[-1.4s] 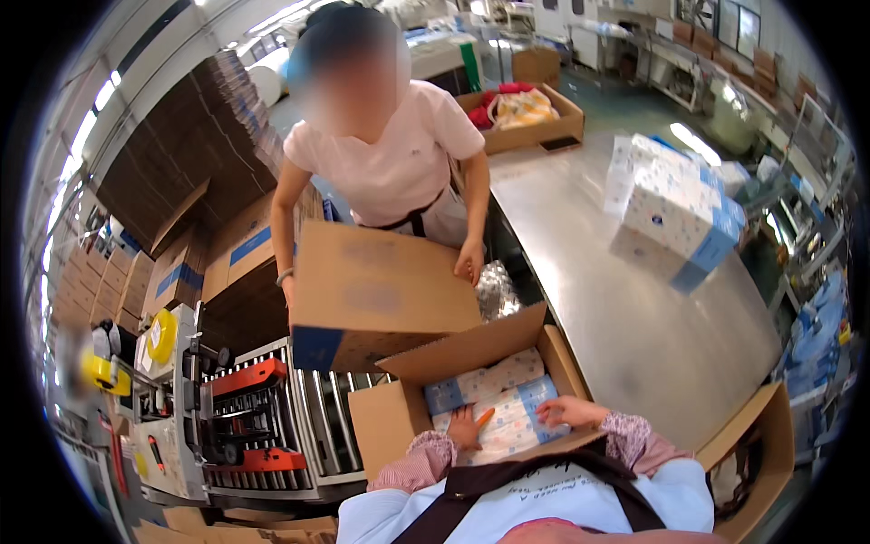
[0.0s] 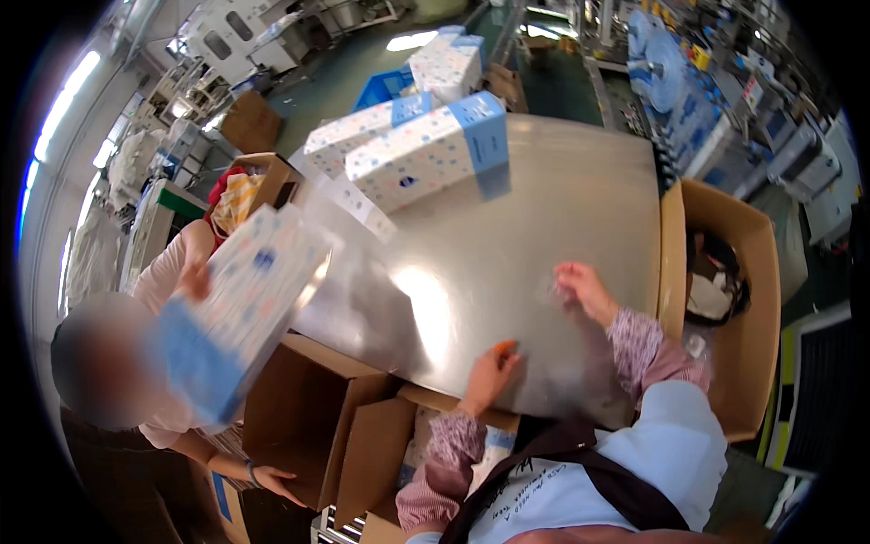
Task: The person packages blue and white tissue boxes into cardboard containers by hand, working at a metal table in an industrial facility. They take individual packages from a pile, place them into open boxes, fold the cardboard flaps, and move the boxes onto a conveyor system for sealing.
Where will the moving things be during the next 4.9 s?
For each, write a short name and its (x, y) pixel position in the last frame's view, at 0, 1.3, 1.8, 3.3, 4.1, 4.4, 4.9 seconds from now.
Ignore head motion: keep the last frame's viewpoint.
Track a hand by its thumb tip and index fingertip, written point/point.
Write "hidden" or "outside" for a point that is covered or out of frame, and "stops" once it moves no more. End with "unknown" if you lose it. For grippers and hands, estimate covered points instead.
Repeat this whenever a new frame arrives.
blue and white tissue pack: hidden hidden hidden (386, 162) (353, 192) (371, 268) (394, 314)
blue and white tissue pack: hidden hidden hidden (456, 123) (456, 123) (456, 123) (479, 157)
left hand: (516, 356)/(510, 344) (480, 476)/(483, 470) (463, 486)/(467, 485) (484, 465)/(486, 460) (440, 416)/(425, 392) (399, 324)/(351, 297) (425, 367)/(377, 317)
right hand: (559, 278)/(555, 274) (473, 464)/(466, 461) (330, 478)/(314, 467) (659, 236)/(658, 231) (347, 212)/(316, 214) (369, 231)/(357, 215) (479, 182)/(479, 174)

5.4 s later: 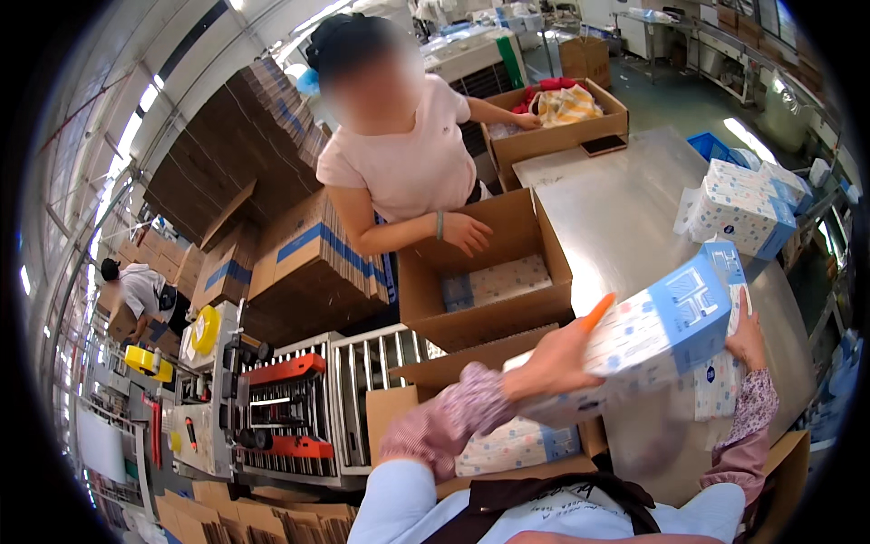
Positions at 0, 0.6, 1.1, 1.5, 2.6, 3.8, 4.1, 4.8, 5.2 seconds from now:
blue and white tissue pack: (632, 340) (530, 453) (523, 461) stops
blue and white tissue pack: (720, 340) (501, 314) (505, 419) (503, 422) (490, 428) stops
blue and white tissue pack: hidden hidden hidden hidden (767, 215) (690, 294) (697, 320) (446, 403) (444, 403)
left hand: (596, 378)/(600, 296) (498, 477)/(524, 438) (503, 437)/(498, 406) (503, 437)/(497, 408) (512, 436)/(500, 405) (504, 441)/(493, 409) (514, 441)/(503, 406) (458, 456)/(443, 428) (429, 441)/(410, 416)
right hand: (723, 346)/(745, 286) (561, 408)/(576, 341) (530, 432)/(520, 406) (526, 433)/(519, 408) (526, 431)/(520, 406) (691, 298)/(696, 265) (703, 321)/(727, 260) (450, 430)/(434, 406) (502, 402)/(505, 384)

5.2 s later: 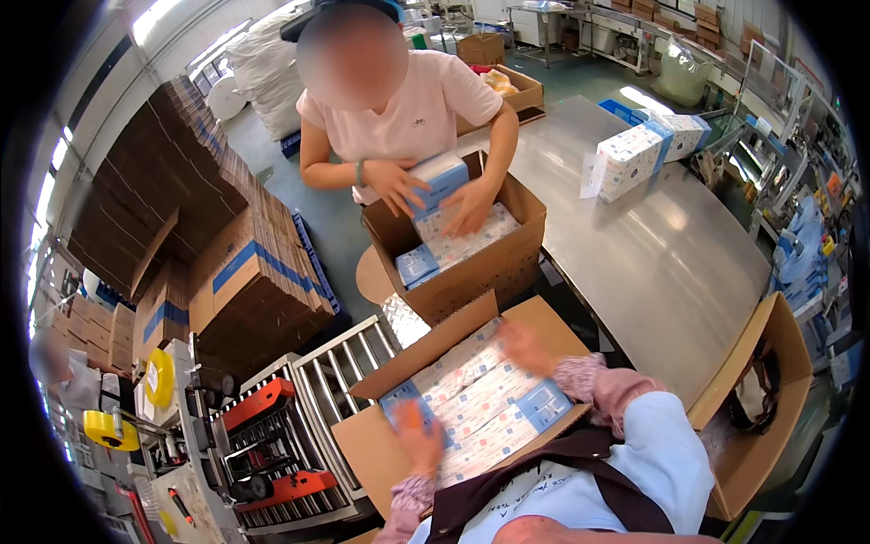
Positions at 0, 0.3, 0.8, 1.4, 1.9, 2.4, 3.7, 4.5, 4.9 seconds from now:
brown cardboard carton: (462, 401) (468, 401) (473, 407) (402, 410) (278, 428) (255, 429) hidden hidden hidden
brown cardboard carton: hidden hidden hidden hidden hidden hidden (302, 360) (446, 360) (408, 414)
left hand: (443, 421)/(413, 402) (407, 486)/(395, 459) (434, 453)/(408, 448) (322, 417)/(336, 425) (280, 420)/(258, 413) (281, 442)/(252, 435) (486, 512)/(457, 511) (325, 408)/(312, 403) (425, 495)/(408, 477)
right hand: (501, 354)/(495, 339) (554, 334)/(551, 333) (482, 341)/(483, 334) (451, 365)/(457, 350) (302, 396)/(315, 378) (416, 458)/(415, 458) (544, 267)/(529, 259) (523, 347)/(539, 343) (446, 455)/(443, 442)

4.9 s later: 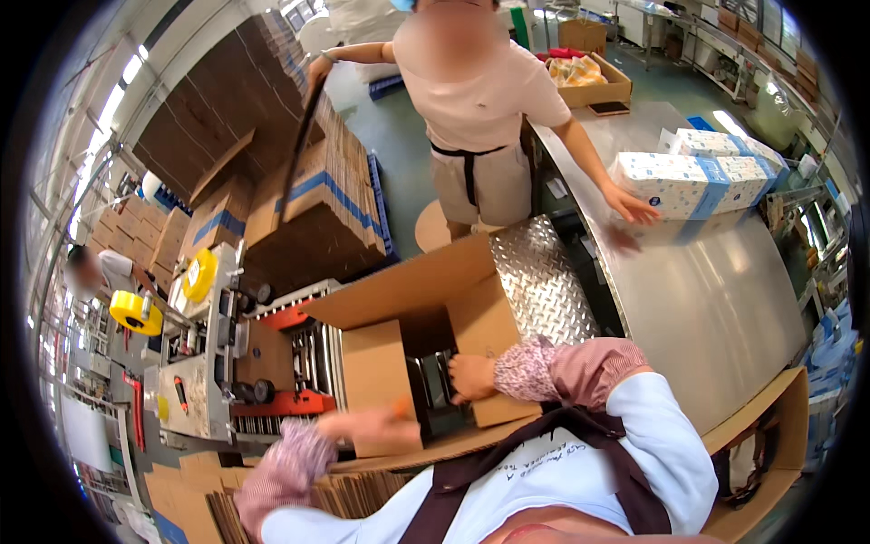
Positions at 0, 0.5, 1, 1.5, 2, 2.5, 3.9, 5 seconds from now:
brown cardboard carton: (428, 356) (437, 357) (457, 342) (467, 368) (489, 357) (525, 334) stops
blue and white tissue pack: (669, 185) (669, 185) (669, 185) (669, 185) (669, 185) (699, 124) (573, 361) hidden
blue and white tissue pack: hidden hidden hidden hidden hidden (747, 195) (524, 285) (544, 379)
blue and white tissue pack: hidden hidden hidden hidden hidden (741, 159) (741, 159) (706, 238)
blue and white tissue pack: hidden hidden hidden hidden hidden hidden (771, 162) (748, 185)
left hand: (412, 431)/(404, 411) (388, 333)/(379, 315) (346, 372)/(358, 353) (362, 388)/(349, 379) (427, 383)/(421, 368) (576, 276)/(583, 247) (530, 384)/(532, 359) (692, 259)/(710, 218)
right hand: (446, 403)/(449, 390) (481, 329)/(482, 300) (592, 298)/(577, 303) (555, 340)/(540, 303) (563, 358)/(570, 326) (661, 181)/(659, 147) (533, 309)/(508, 273) (732, 174)/(734, 171)

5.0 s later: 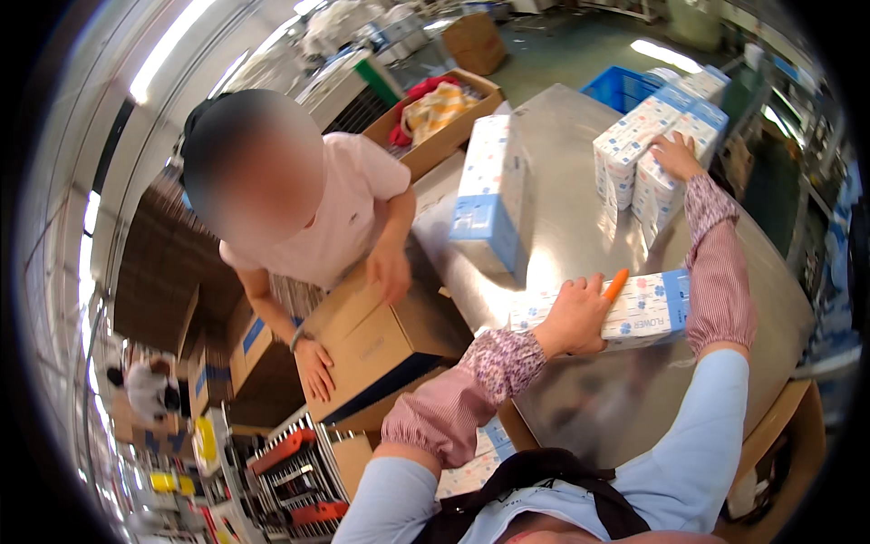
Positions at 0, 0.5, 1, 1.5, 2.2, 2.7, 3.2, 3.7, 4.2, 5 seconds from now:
blue and white tissue pack: (612, 310) (438, 423) (451, 462) (464, 463) stops
blue and white tissue pack: (676, 163) (667, 276) (434, 430) (436, 443) (455, 432) stops
blue and white tissue pack: hidden hidden (649, 253) (649, 253) (649, 253) (649, 253) (649, 253) (649, 253) (637, 244) (416, 451)
left hand: (600, 341)/(617, 270) (399, 477)/(378, 397) (458, 461)/(458, 445) (480, 471)/(476, 445) (479, 468)/(475, 439) (474, 466)/(473, 443) (470, 466)/(470, 443) (463, 472)/(466, 452) (427, 476)/(432, 469) (461, 476)/(457, 450)
right hand: (651, 153)/(653, 145) (688, 339)/(682, 276) (527, 476)/(498, 426) (449, 439)/(443, 419) (726, 477)/(730, 472) (711, 484)/(718, 471) (756, 466)/(759, 452) (482, 446)/(481, 431) (673, 243)/(678, 196) (704, 475)/(704, 473)

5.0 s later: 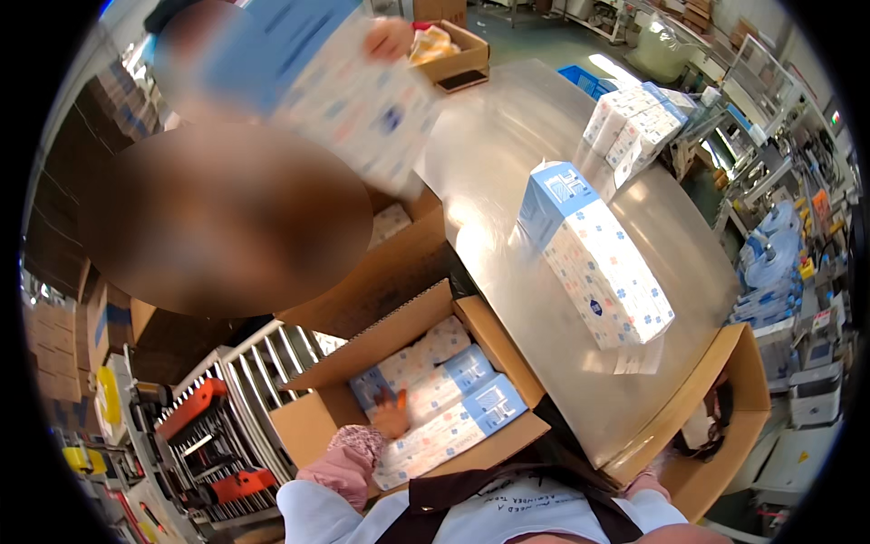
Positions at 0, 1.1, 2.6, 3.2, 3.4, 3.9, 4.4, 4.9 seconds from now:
brown cardboard carton: (415, 394) (415, 394) (415, 394) (415, 394) (415, 394) (415, 394) (415, 394) (362, 427)
pair of blue and white tissue packs: (633, 125) (633, 125) (575, 252) (487, 350) (406, 404) (407, 374) (365, 394) (383, 379)
left hand: (407, 417)/(400, 387) (407, 407)/(402, 377) (541, 310)/(533, 254) (432, 480)/(392, 386) (400, 403)/(382, 366) (350, 386)/(326, 374) (335, 418)/(306, 403) (277, 465)/(272, 455)
right hand: (646, 420)/(643, 419) (718, 394)/(712, 382) (615, 317)/(628, 248) (506, 452)/(474, 420) (474, 462)/(470, 442) (419, 382)/(397, 362) (386, 412)/(366, 391) (470, 319)/(488, 307)

